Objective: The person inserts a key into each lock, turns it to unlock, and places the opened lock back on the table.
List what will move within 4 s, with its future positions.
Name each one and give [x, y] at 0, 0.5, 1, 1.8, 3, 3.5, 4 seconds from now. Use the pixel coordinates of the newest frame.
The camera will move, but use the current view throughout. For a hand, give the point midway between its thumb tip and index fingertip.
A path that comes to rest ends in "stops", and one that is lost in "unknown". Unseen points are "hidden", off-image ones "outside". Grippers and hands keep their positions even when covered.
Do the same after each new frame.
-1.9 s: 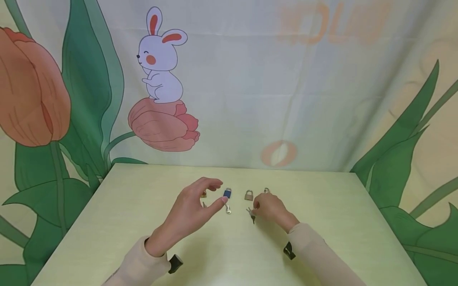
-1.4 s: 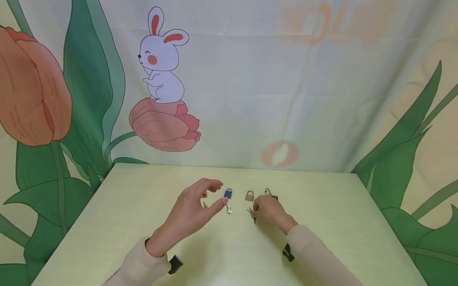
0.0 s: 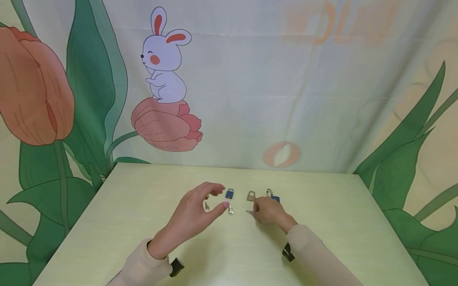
bunch of silver keys: [252, 213] [251, 214] [254, 214] [256, 211] [251, 192] [249, 194] [243, 200]
left hand: [222, 191] [221, 195] [222, 196] [223, 194] [228, 190] [230, 189] [232, 193]
right hand: [247, 206] [247, 207] [247, 205] [249, 201] [245, 187] [242, 190] [237, 194]

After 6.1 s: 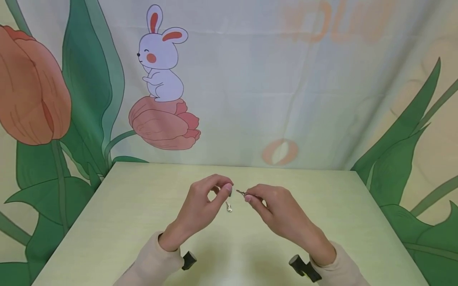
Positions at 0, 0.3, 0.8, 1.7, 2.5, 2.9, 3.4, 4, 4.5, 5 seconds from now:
bunch of silver keys: [242, 193] [250, 190] [263, 189] [270, 190] [272, 193] [271, 193] [272, 193] [275, 193] [275, 191] [273, 187]
wide tan metal padlock: [249, 194] [249, 194] [249, 194] [249, 194] [252, 192] [253, 191] [255, 191] [260, 183] [265, 175] [264, 164]
left hand: [227, 183] [229, 176] [235, 172] [245, 180] [243, 189] [243, 189] [245, 189] [250, 182] [257, 174] [256, 165]
right hand: [238, 194] [245, 192] [258, 191] [264, 193] [265, 194] [265, 195] [265, 195] [267, 194] [266, 192] [264, 189]

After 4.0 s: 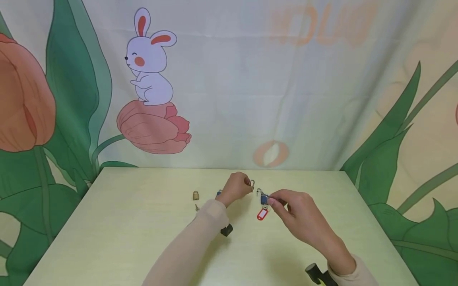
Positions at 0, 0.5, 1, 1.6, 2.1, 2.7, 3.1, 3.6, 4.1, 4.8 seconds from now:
bunch of silver keys: [266, 195] [266, 193] [263, 189] [257, 186] [249, 184] [243, 184] [243, 185] [243, 186] stops
wide tan metal padlock: [251, 185] [255, 178] [252, 167] [238, 167] [224, 169] [219, 173] [220, 175] stops
left hand: [242, 184] [249, 176] [247, 167] [238, 166] [228, 170] [226, 172] [227, 174] [227, 174] stops
right hand: [258, 197] [257, 195] [255, 191] [249, 188] [242, 188] [237, 187] [238, 187] [237, 188] stops

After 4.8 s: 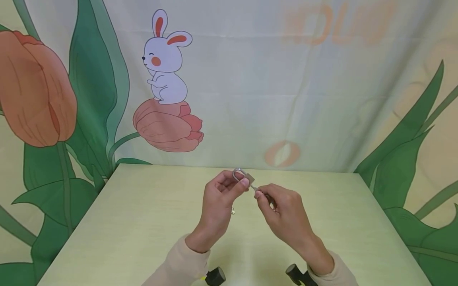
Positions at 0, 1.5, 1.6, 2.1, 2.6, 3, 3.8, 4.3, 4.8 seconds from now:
bunch of silver keys: [255, 189] [254, 189] [254, 190] [255, 193] [256, 199] [256, 202] [258, 202] [256, 201] [254, 196]
wide tan metal padlock: [245, 176] [244, 178] [244, 178] [247, 181] [248, 187] [249, 192] [253, 191] [249, 188] [249, 187]
left hand: [239, 177] [239, 178] [238, 178] [241, 180] [242, 185] [243, 189] [246, 190] [243, 186] [243, 185]
right hand: [249, 190] [247, 189] [247, 190] [251, 196] [253, 200] [253, 202] [251, 199] [246, 198] [246, 195]

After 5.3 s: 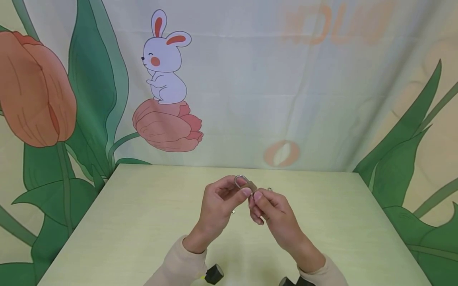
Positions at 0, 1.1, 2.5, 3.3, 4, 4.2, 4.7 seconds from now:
bunch of silver keys: [253, 195] [245, 207] [231, 206] [239, 205] [244, 203] [246, 200] [252, 197]
right hand: [245, 196] [247, 190] [250, 189] [255, 181] [255, 194] [256, 197] [259, 199]

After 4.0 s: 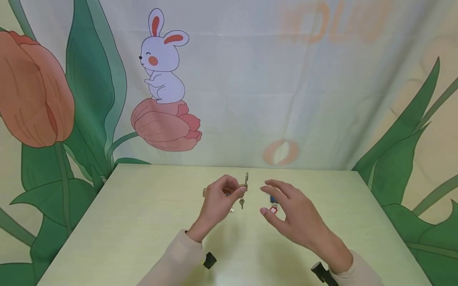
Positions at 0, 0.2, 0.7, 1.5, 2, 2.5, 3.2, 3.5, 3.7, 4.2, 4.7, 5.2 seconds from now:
bunch of silver keys: [242, 203] [244, 199] [251, 196] [255, 202] [256, 205] stops
wide tan metal padlock: [244, 184] [247, 185] [253, 186] [256, 195] [254, 196] [252, 196] stops
left hand: [237, 183] [240, 182] [245, 182] [248, 190] [246, 191] [242, 187] [239, 169] [238, 168] [234, 170] [221, 176] [216, 180] [214, 183]
right hand: [253, 193] [254, 196] [258, 198] [261, 200] [261, 200] [262, 202] [260, 197] [259, 192] [258, 189] [249, 182] [239, 176] [230, 178]

